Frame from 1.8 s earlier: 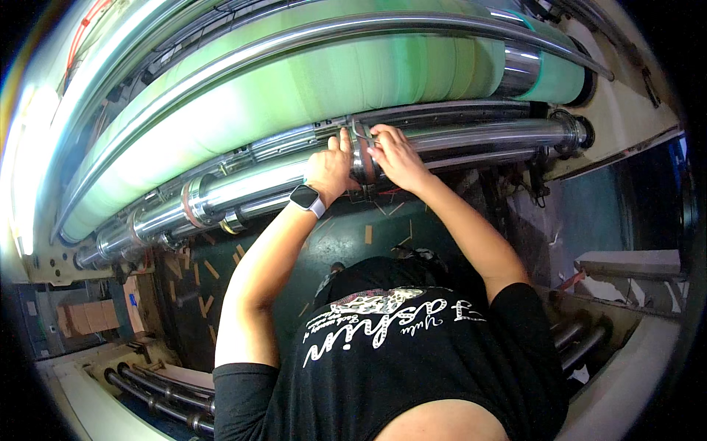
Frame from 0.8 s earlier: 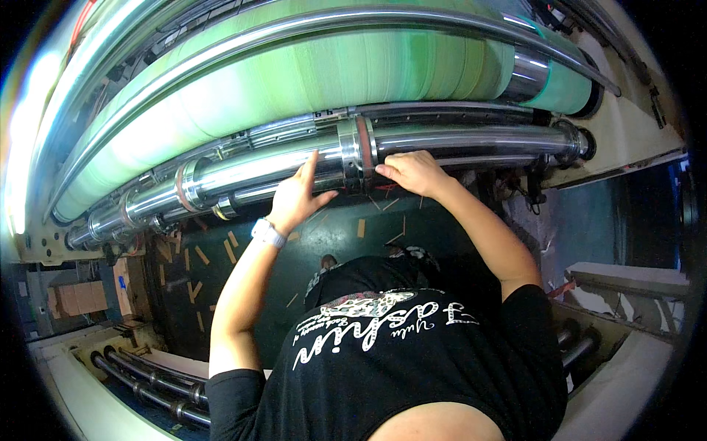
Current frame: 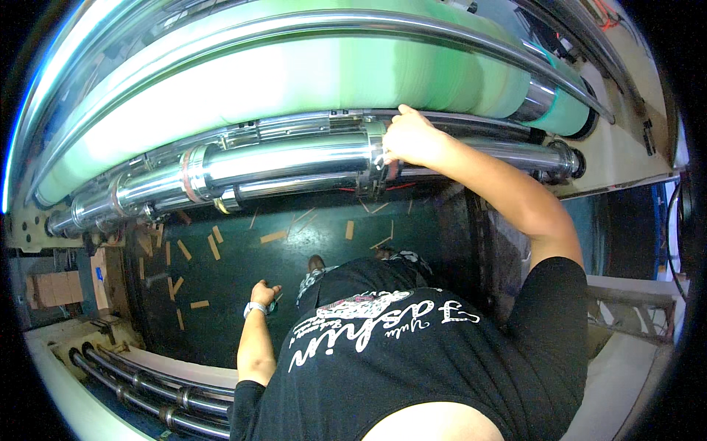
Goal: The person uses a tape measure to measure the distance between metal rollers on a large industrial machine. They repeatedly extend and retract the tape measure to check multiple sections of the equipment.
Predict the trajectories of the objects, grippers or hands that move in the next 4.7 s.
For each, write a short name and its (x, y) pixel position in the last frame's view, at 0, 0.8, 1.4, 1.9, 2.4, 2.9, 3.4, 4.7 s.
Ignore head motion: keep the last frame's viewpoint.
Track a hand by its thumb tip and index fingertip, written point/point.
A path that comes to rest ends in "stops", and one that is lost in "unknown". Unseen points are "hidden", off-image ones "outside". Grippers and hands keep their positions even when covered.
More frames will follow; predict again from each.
metal hex key: (386, 154) (384, 173) (394, 170) (290, 224) (177, 250) (162, 223) (168, 216) (163, 207)
green tape measure: (272, 304) (241, 287) (254, 304) (252, 341) (205, 341) (180, 332) (141, 310) (173, 327)
left hand: (279, 287)/(264, 281) (255, 272)/(243, 264) (264, 286)/(253, 286) (251, 321)/(243, 326) (199, 320)/(199, 325) (175, 311)/(174, 315) (143, 293)/(143, 294) (167, 306)/(169, 308)
right hand: (391, 164)/(402, 152) (391, 180)/(392, 188) (398, 179)/(393, 186) (304, 232)/(302, 229) (189, 253)/(188, 251) (167, 231)/(168, 231) (166, 223)/(168, 224) (167, 213)/(179, 213)

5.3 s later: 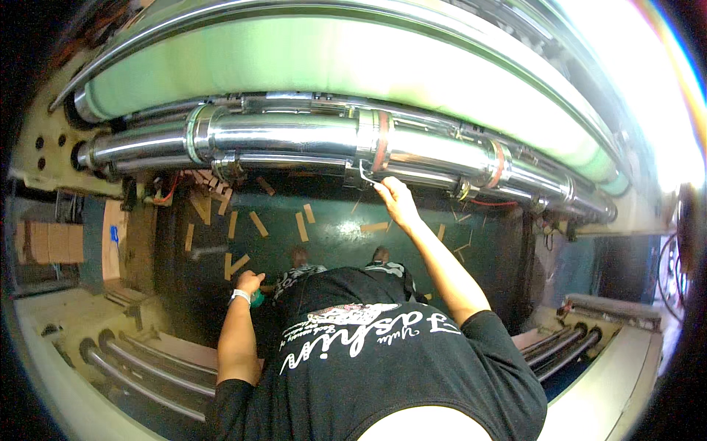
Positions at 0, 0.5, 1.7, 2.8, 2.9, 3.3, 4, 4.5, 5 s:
metal hex key: (366, 176) (353, 178) (354, 176) hidden hidden hidden (372, 186) (361, 187) (321, 212)
green tape measure: (256, 298) (234, 281) (245, 297) (305, 249) (305, 249) (285, 248) (268, 243) (252, 257) (299, 244)
steel shaft collar with red band: (374, 138) (374, 138) (374, 138) (365, 140) (365, 140) (351, 139) stops
small metal blade holder: (359, 173) (359, 173) (359, 173) (359, 173) (359, 173) (359, 173) (357, 183) (344, 181) (344, 180)
left hand: (263, 274)/(255, 277) (247, 255)/(239, 256) (255, 271)/(246, 273) (326, 221)/(320, 219) (326, 220)/(319, 218) (307, 220)/(299, 217) (289, 219)/(283, 216) (273, 228)/(268, 227) (335, 226)/(323, 200)
right hand: (375, 187)/(384, 192) (352, 187)/(348, 191) (354, 185)/(352, 192) (373, 126)/(375, 117) (370, 123)/(372, 115) (357, 114)/(361, 111) (375, 189)/(360, 191) (358, 186)/(343, 187) (317, 231)/(317, 231)

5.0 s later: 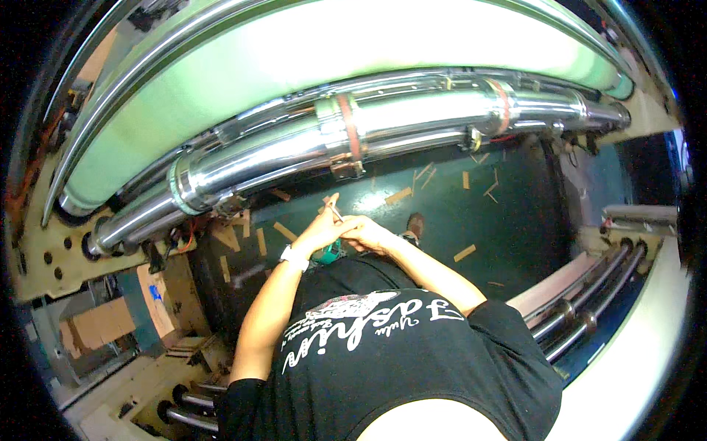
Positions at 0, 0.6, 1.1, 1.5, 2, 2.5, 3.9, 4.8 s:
metal hex key: (336, 214) (498, 141) (494, 149) (382, 177) (362, 170) stops
green tape measure: (326, 252) (294, 209) (300, 200) stops
left hand: (355, 222)/(335, 198) (313, 187)/(311, 188) (310, 173)/(306, 173) stops
right hand: (339, 234)/(338, 234) (485, 140)/(485, 142) (476, 142)/(475, 151) (375, 172)/(355, 180) (363, 167)/(339, 173) (359, 166)/(337, 176) (359, 168)/(333, 177) (358, 167)/(329, 178)

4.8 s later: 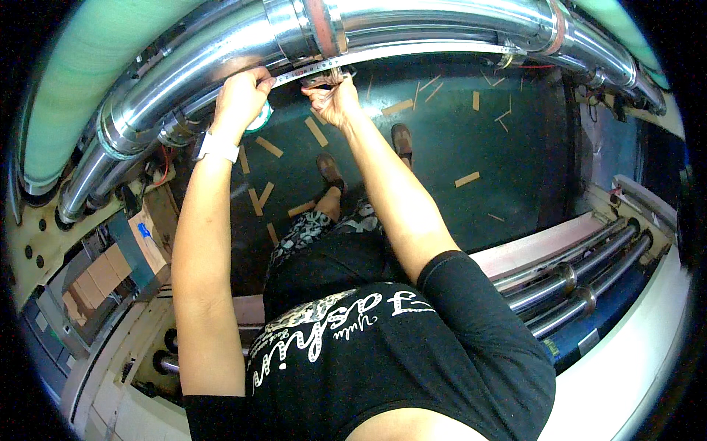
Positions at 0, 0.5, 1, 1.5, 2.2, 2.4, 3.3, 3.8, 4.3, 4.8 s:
metal hex key: (348, 74) (349, 73) (343, 78) (534, 86) (540, 68) hidden hidden hidden (525, 88) (361, 76)
green tape measure: (260, 116) (261, 115) (260, 113) (259, 117) (293, 93) (290, 91) (293, 91) (294, 89) (289, 91) (288, 89)
left hand: (273, 80)/(267, 79) (272, 79)/(266, 79) (272, 78)/(266, 78) (273, 80)/(269, 82) (330, 67)/(314, 69) stops
right hand: (347, 70)/(308, 84) (346, 71)/(307, 85) (350, 69)/(312, 79) (516, 70)/(509, 62) (515, 49)/(518, 56) (516, 50)/(518, 56) (514, 52)/(512, 53) (518, 57)/(517, 59) (517, 74)/(506, 80) (359, 68)/(335, 80)

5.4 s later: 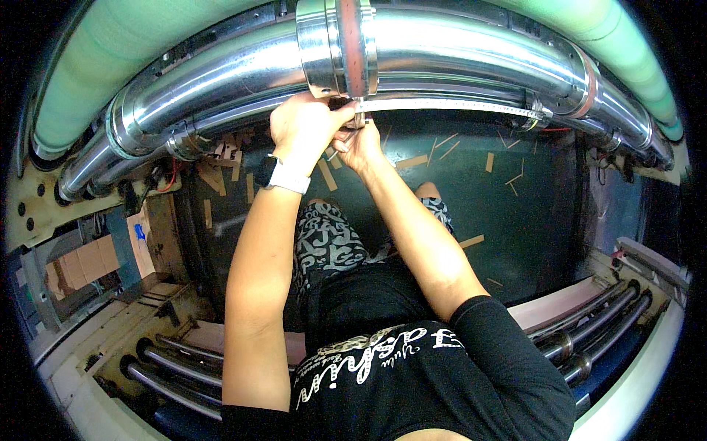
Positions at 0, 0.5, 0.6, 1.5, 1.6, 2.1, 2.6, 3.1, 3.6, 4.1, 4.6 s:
metal hex key: hidden hidden hidden (357, 149) (378, 143) (396, 143) (394, 143) (349, 135) stops
green tape measure: (305, 123) (304, 124) (304, 124) (303, 120) (303, 121) (302, 119) (302, 118) (295, 223) (243, 266) (241, 261) (237, 271)
left hand: (357, 108)/(331, 107) (353, 107)/(338, 98) (353, 107)/(338, 97) (359, 106)/(328, 102) (360, 106)/(328, 102) (362, 109)/(328, 100) (359, 107)/(326, 101) (328, 179)/(307, 188) (261, 224)/(253, 232) (258, 225)/(250, 233) (251, 238)/(244, 241)
right hand: (363, 106)/(342, 112) (359, 107)/(343, 115) (360, 107)/(343, 115) (373, 113)/(349, 124) (383, 122)/(371, 133) (397, 146)/(393, 150) (394, 147)/(390, 148) (368, 143)/(368, 135) (363, 141)/(364, 139) stops

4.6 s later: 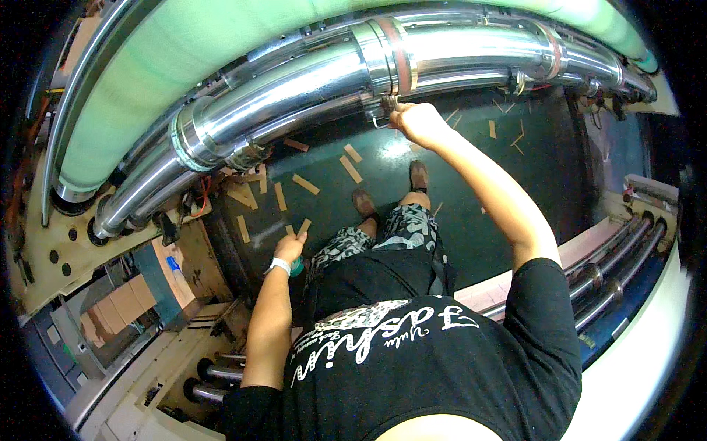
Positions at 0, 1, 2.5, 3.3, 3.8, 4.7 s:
metal hex key: (380, 125) (392, 122) (378, 31) (357, 21) (362, 20) (388, 70)
steel shaft collar with red band: (387, 56) (387, 56) (378, 58) (371, 57) (376, 57) (382, 58)
left hand: (306, 232)/(297, 238) (310, 227)/(302, 225) (386, 90)/(352, 33) (368, 91)/(342, 28) (370, 92)/(343, 26) (382, 104)/(353, 24)
right hand: (397, 126)/(395, 124) (393, 125)/(408, 115) (387, 28)/(389, 18) (370, 23)/(379, 23) (379, 24)/(387, 22) (415, 86)/(417, 76)

